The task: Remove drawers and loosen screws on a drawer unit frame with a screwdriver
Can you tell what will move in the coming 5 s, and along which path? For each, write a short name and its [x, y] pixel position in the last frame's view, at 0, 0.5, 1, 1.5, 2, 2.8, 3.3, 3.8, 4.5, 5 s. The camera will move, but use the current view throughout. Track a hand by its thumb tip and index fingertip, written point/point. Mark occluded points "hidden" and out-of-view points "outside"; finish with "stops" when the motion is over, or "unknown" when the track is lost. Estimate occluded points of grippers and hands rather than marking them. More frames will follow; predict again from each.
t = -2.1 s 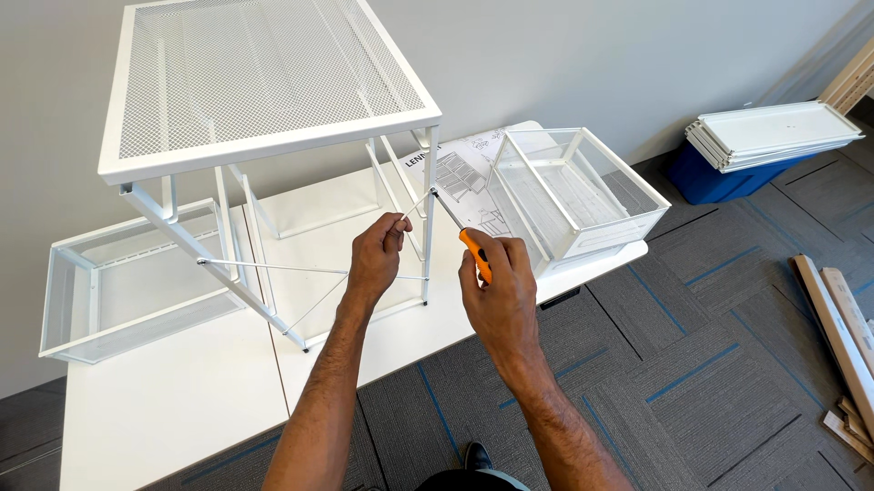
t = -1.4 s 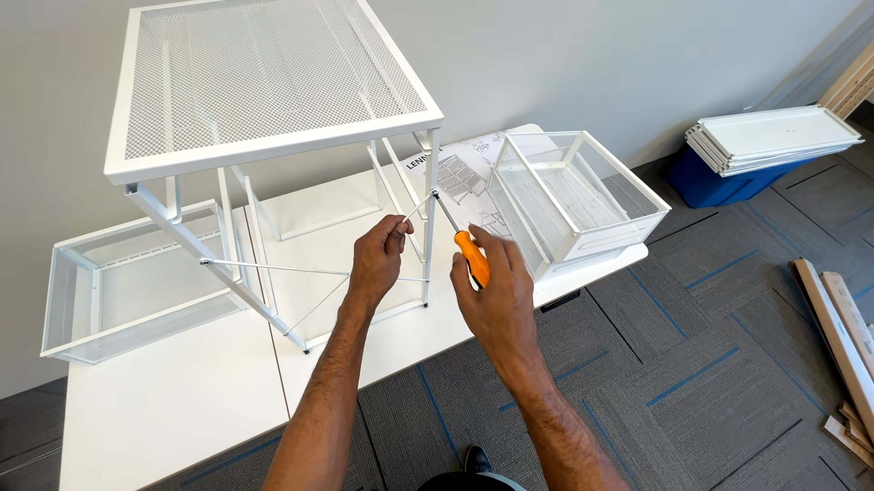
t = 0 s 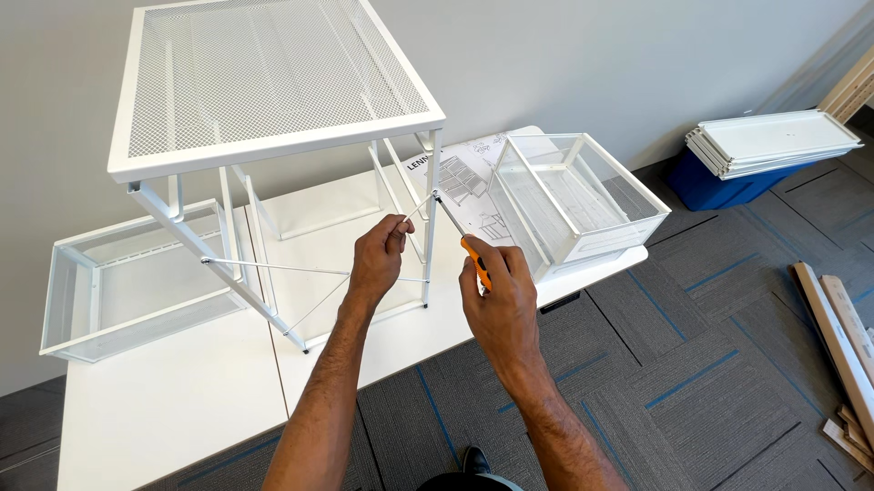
orange-handled screwdriver: [467, 243] [475, 250] [517, 289] [509, 298] [508, 297] [514, 299] [495, 309] [405, 317] [234, 327] [224, 320]
small metal screw: [436, 195] [442, 204] [483, 261] [484, 278] [479, 285] [471, 279] stops
left hand: [403, 225]/[411, 234] [402, 224]/[411, 232] [393, 250]/[382, 219] [421, 311]/[413, 299] [473, 304]/[479, 294] [452, 312]/[453, 299] [376, 342]/[374, 328] [225, 295]/[185, 286] [253, 263]/[251, 244] [256, 263]/[254, 244]
right hand: [470, 263]/[468, 239] [478, 270]/[477, 244] [519, 301]/[517, 285] [515, 300]/[512, 296] [513, 302]/[508, 297] [518, 302]/[513, 298] [499, 315]/[502, 310] [408, 338]/[411, 318] [227, 344]/[249, 312] [226, 341]/[228, 307]

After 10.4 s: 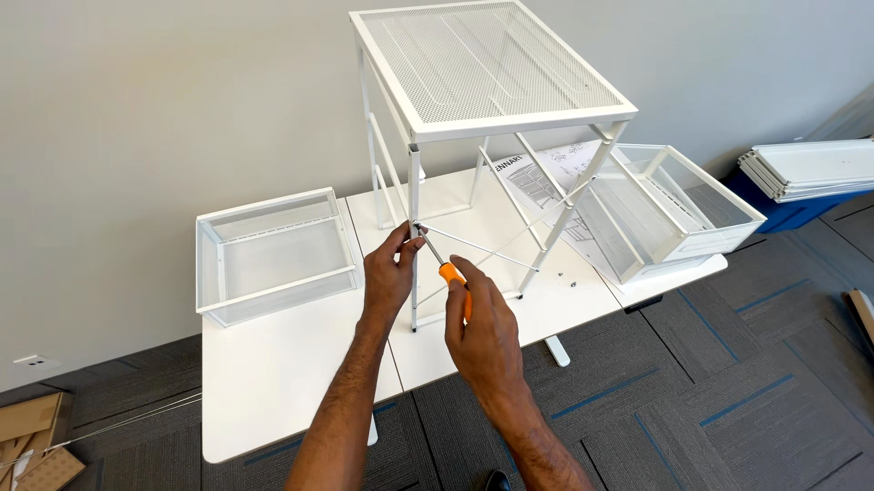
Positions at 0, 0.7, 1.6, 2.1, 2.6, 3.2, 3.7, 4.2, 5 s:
orange-handled screwdriver: [448, 271] [446, 273] [444, 272] [444, 272] [445, 273] [445, 275] [447, 275] [451, 276] [542, 326]
small metal screw: [419, 226] [420, 228] [417, 228] [417, 229] [417, 229] [417, 228] [416, 228] [419, 230] [506, 284]
left hand: [421, 238]/[418, 220] [422, 238]/[419, 221] [421, 237]/[417, 219] [421, 237]/[417, 219] [421, 237]/[417, 220] [421, 238]/[418, 220] [420, 237]/[418, 220] [421, 237]/[419, 219] [415, 273]/[396, 249]
right hand: [458, 282]/[452, 261] [445, 292]/[447, 266] [437, 293]/[435, 270] [453, 288]/[448, 267] [453, 284]/[442, 264] [447, 286]/[442, 269] [447, 296]/[436, 283] [452, 299]/[440, 285] [545, 344]/[535, 333]

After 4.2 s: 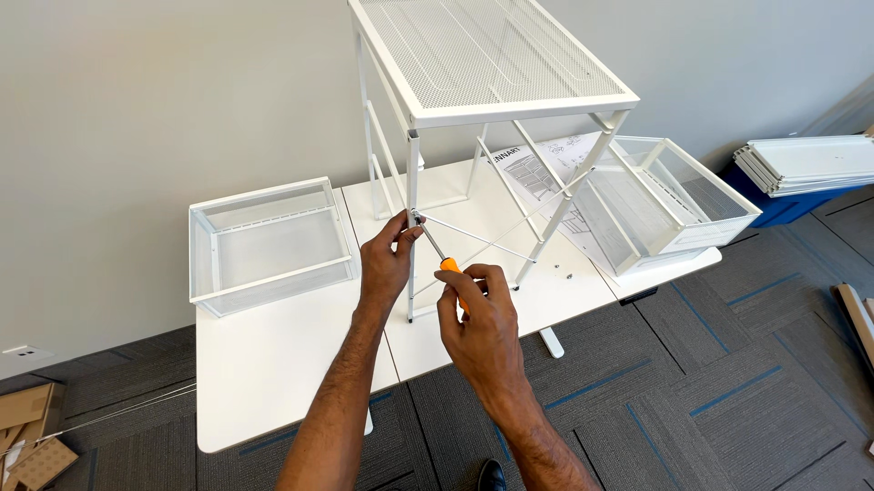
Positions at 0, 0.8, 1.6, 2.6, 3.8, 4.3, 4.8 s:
orange-handled screwdriver: [449, 266] [539, 317] [590, 295] [588, 297] [603, 301] [580, 317] [483, 357]
small metal screw: [418, 218] [505, 275] [572, 269] [570, 276] [558, 283] stops
left hand: [418, 227]/[416, 209] [412, 263]/[393, 239] [556, 312]/[548, 300] [555, 305]/[557, 291] [551, 295]/[546, 290] [483, 338]/[479, 333] [394, 324]/[379, 300]
right hand: [450, 289]/[438, 275] [543, 334]/[533, 324] [592, 300]/[583, 297] [593, 302]/[584, 300] [609, 307]/[599, 304] [580, 325]/[577, 318] [483, 363]/[482, 359]

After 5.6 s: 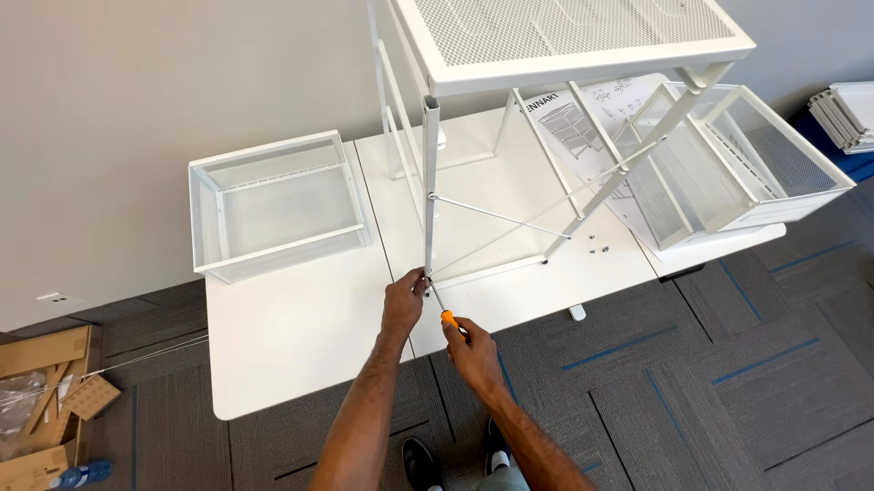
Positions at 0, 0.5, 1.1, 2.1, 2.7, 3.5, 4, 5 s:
right hand: [444, 324]/[443, 325] [444, 319]/[434, 321] [438, 319]/[451, 313] [441, 316]/[451, 328] [439, 321]/[440, 343] [442, 322]/[451, 315] [436, 317]/[437, 324] [438, 314]/[433, 324]

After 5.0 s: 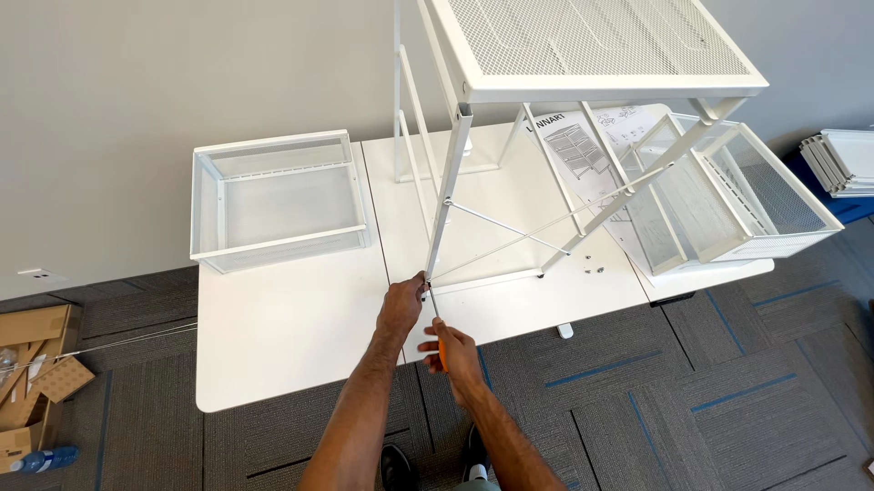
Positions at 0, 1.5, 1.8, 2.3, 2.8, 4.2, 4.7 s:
right hand: [436, 320]/[429, 329] [438, 325]/[438, 328] [438, 330]/[449, 315] [432, 327]/[440, 325] [431, 323]/[435, 318] [436, 323]/[439, 327] [440, 321]/[453, 311]

